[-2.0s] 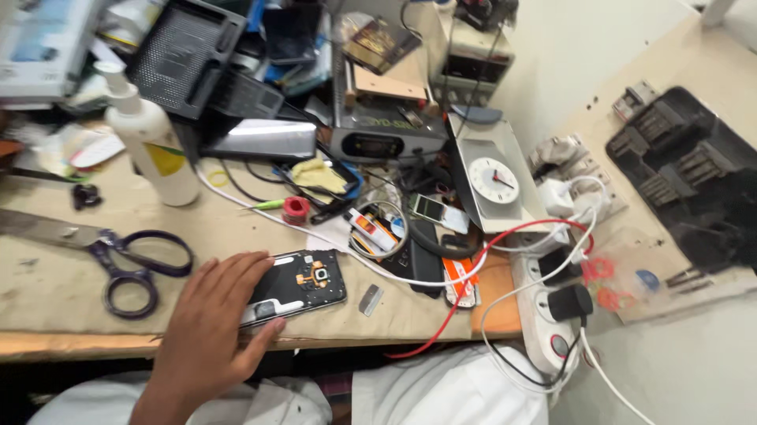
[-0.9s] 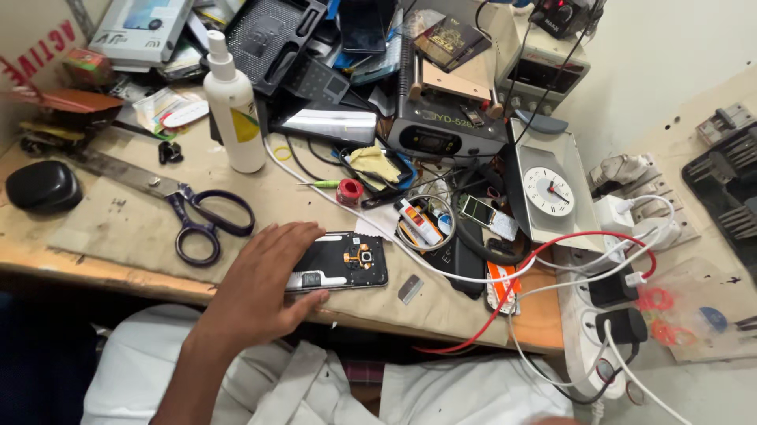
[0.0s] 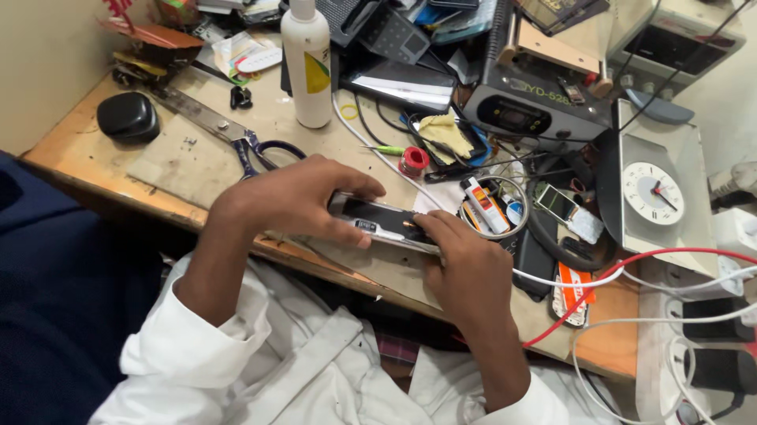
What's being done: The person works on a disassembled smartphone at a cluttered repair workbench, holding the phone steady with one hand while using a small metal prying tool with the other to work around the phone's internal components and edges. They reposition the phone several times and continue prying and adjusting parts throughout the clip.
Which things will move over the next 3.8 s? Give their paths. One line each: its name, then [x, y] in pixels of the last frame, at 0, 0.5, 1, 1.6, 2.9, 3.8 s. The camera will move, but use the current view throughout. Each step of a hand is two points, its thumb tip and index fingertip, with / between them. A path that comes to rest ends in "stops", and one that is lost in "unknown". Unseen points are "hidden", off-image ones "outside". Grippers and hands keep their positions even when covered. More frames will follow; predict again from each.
disassembled smartphone: [388, 224] [398, 187] [380, 191] [380, 198] [382, 198] [376, 202]
metal tweezers (prying tool): hidden [422, 258] [410, 261] [412, 262] [417, 273] [415, 280]
left hand: [360, 238]/[375, 187] [364, 174]/[365, 138] [333, 145]/[405, 124] [330, 167]/[384, 129] [327, 170]/[380, 135] [324, 184]/[363, 143]
right hand: [432, 260]/[421, 214] [424, 239]/[436, 213] [405, 275]/[413, 235] [414, 274]/[414, 265] [419, 285]/[421, 270] [417, 296]/[423, 296]

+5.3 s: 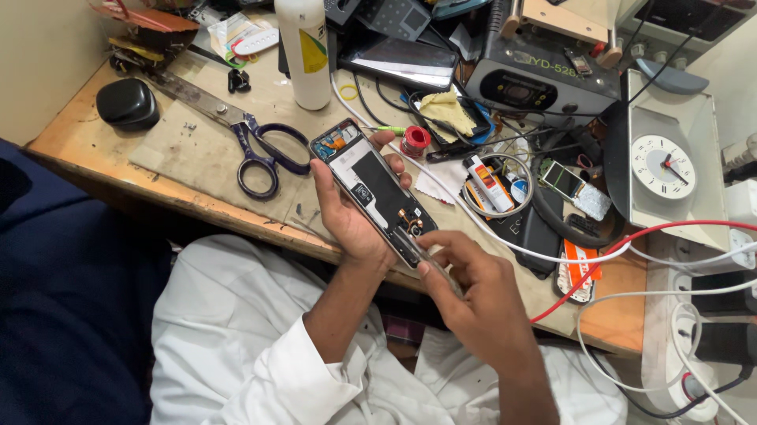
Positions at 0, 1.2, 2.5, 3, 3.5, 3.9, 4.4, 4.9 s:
metal tweezers (prying tool): [431, 262] [409, 232] [421, 251] [423, 263] [418, 261] [410, 248] [398, 231] [401, 231]
left hand: [309, 164]/[358, 130] [321, 148]/[383, 125] [314, 155]/[370, 118] [310, 160]/[352, 115] [309, 163]/[345, 118] [308, 160]/[347, 114] [312, 156]/[352, 111] [316, 156]/[362, 114]
right hand: [424, 270]/[421, 251] [422, 239]/[417, 227] [412, 254]/[413, 232] [404, 266]/[409, 244] [405, 267]/[409, 243] [397, 252]/[400, 230] [395, 244]/[397, 226] [403, 249]/[402, 231]

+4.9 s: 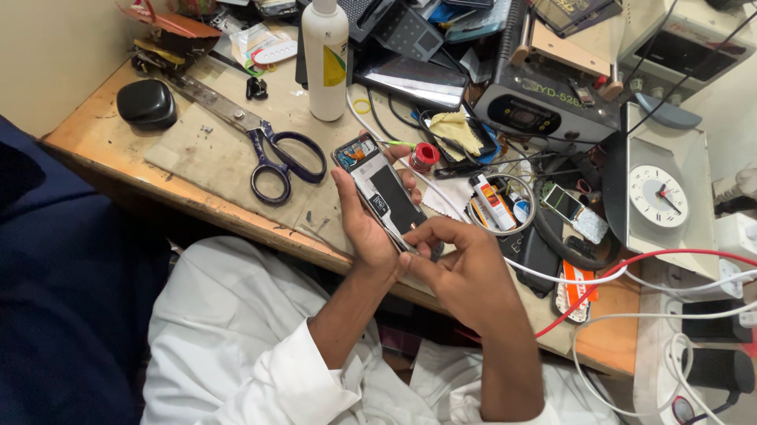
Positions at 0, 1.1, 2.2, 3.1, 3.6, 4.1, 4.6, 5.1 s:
disassembled smartphone: [387, 202] [388, 203] [386, 199] [390, 196] [390, 193] [387, 190] [383, 186] [386, 179]
metal tweezers (prying tool): [405, 246] [419, 267] [405, 251] [405, 230] [404, 228] [383, 212] [372, 198] [369, 186]
left hand: [328, 169]/[373, 131] [328, 166]/[379, 140] [324, 164]/[363, 116] [329, 170]/[362, 120] [329, 165]/[363, 114] [330, 168]/[363, 121] [336, 170]/[368, 121] [344, 181]/[373, 129]
right hand: [405, 263]/[405, 246] [415, 279]/[424, 260] [387, 246]/[395, 234] [394, 240]/[398, 223] [392, 234]/[397, 215] [385, 226]/[391, 212] [372, 210]/[378, 198] [371, 201]/[377, 192]

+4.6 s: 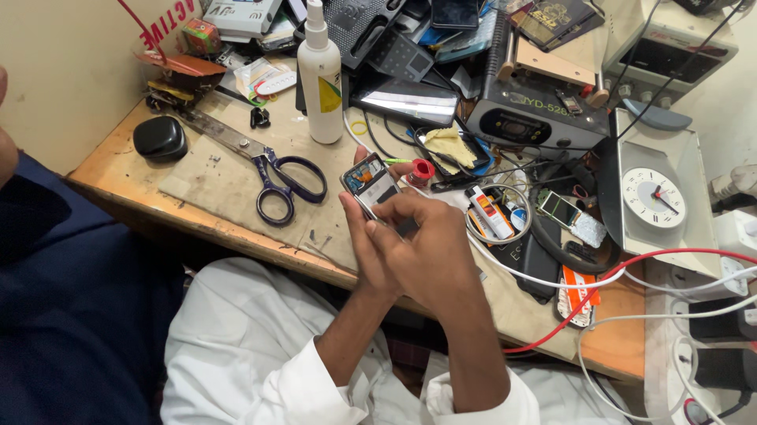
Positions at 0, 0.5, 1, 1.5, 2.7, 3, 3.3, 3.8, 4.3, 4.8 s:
disassembled smartphone: [382, 203] [384, 197] [385, 189] [387, 198] [391, 220] [393, 219] [390, 219] [392, 219] [396, 221] [397, 215]
metal tweezers (prying tool): [371, 215] [368, 204] [372, 198] [391, 196] [408, 298] [408, 294] [404, 292] [410, 298] [449, 292] [431, 272]
left hand: [335, 191]/[365, 143] [344, 201]/[369, 150] [347, 196]/[372, 148] [346, 204]/[374, 148] [331, 188]/[363, 142] [334, 186]/[366, 142] [331, 187]/[363, 142] [331, 188]/[361, 142] [339, 188]/[366, 145] [341, 184]/[369, 141]
right hand: [372, 227]/[377, 215] [370, 218]/[375, 209] [372, 209]/[376, 206] [386, 208]/[392, 191] [395, 308]/[395, 258] [398, 300]/[389, 246] [398, 298]/[390, 246] [410, 300]/[402, 262] [435, 288]/[442, 287] [423, 276]/[429, 261]

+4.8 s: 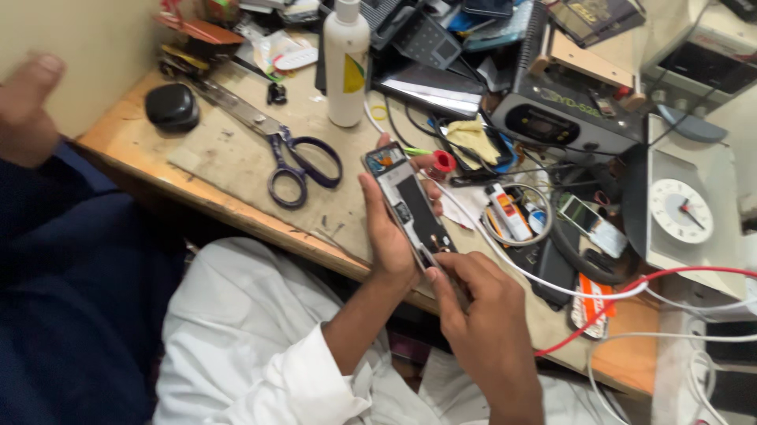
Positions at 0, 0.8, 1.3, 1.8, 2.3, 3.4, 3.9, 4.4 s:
metal tweezers (prying tool): [440, 270] [432, 257] [441, 259] [438, 262] [444, 253] [416, 249] [475, 258] [439, 271]
right hand: [432, 274]/[439, 259] [416, 253]/[419, 243] [420, 246]/[423, 240] [416, 253]/[418, 241] [417, 241]/[415, 230] [409, 254]/[424, 238] [457, 247]/[463, 256] [436, 275]/[434, 257]

